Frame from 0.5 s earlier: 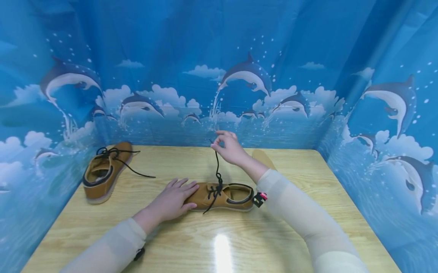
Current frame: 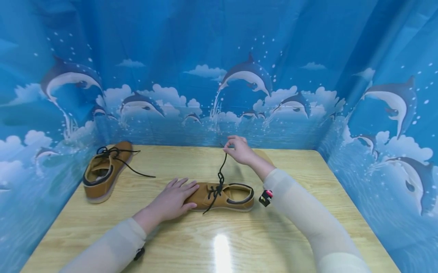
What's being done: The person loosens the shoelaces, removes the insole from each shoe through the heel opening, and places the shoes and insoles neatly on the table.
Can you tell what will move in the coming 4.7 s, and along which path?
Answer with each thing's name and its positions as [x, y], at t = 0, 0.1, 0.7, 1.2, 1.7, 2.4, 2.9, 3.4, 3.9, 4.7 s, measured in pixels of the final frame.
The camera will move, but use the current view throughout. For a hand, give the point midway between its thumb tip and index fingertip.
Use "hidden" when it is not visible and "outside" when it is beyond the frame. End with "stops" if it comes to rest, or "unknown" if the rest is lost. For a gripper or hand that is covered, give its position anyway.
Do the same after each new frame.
black shoelace: [220, 183] [220, 183] [220, 184] [219, 185] [219, 186] [216, 191] [215, 191] [213, 193] [211, 193] [219, 185]
right hand: [224, 151] [225, 152] [223, 163] [222, 164] [222, 167] [217, 185] [215, 195] [215, 196] [214, 193] [217, 176]

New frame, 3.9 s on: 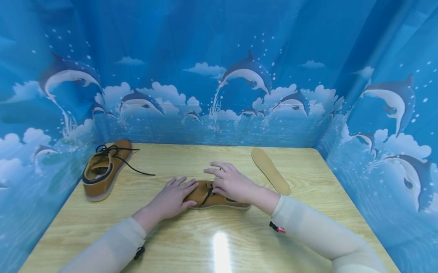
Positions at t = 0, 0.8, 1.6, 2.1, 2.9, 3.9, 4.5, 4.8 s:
black shoelace: [211, 191] [219, 183] [222, 175] [220, 173] [220, 175] stops
right hand: [213, 191] [216, 174] [221, 159] [224, 153] [229, 161] [228, 165] [224, 174] [223, 178]

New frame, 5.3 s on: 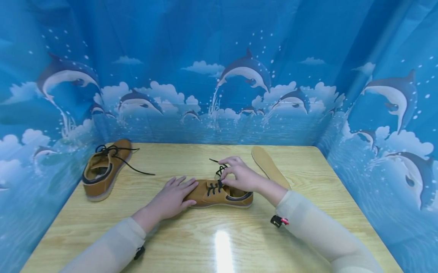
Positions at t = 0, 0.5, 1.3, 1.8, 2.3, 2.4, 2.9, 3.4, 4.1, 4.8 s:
right hand: [221, 182] [218, 185] [223, 181] [217, 182] [219, 183] [220, 183] [219, 178] [219, 175] [218, 177] [219, 168]

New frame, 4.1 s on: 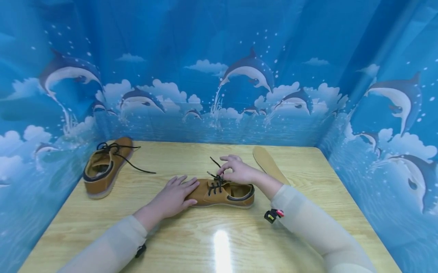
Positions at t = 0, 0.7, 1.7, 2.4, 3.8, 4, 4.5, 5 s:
black shoelace: [218, 178] [221, 175] [224, 168] [223, 171] [222, 175] stops
right hand: [219, 177] [220, 168] [229, 148] [230, 155] [230, 164] [230, 167] [231, 173] [231, 179]

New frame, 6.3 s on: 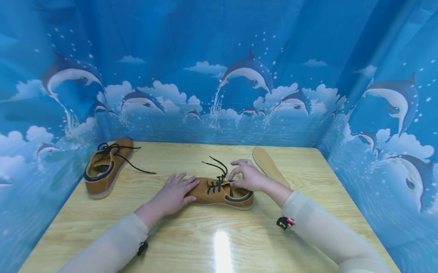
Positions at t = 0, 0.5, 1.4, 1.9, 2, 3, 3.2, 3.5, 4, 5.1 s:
right hand: [229, 184] [231, 185] [232, 187] [232, 188] [232, 188] [231, 190] [231, 191] [230, 193] [228, 195] [225, 193]

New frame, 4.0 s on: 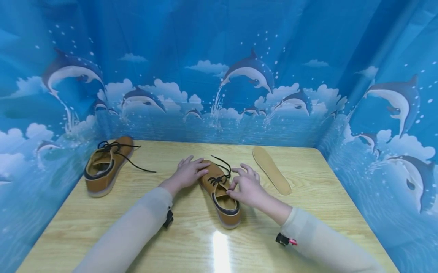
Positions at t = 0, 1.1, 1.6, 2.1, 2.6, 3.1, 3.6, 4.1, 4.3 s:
left hand: [209, 167] [209, 165] [209, 164] [208, 167] [213, 178] [215, 185] [213, 187] [209, 186] [208, 186]

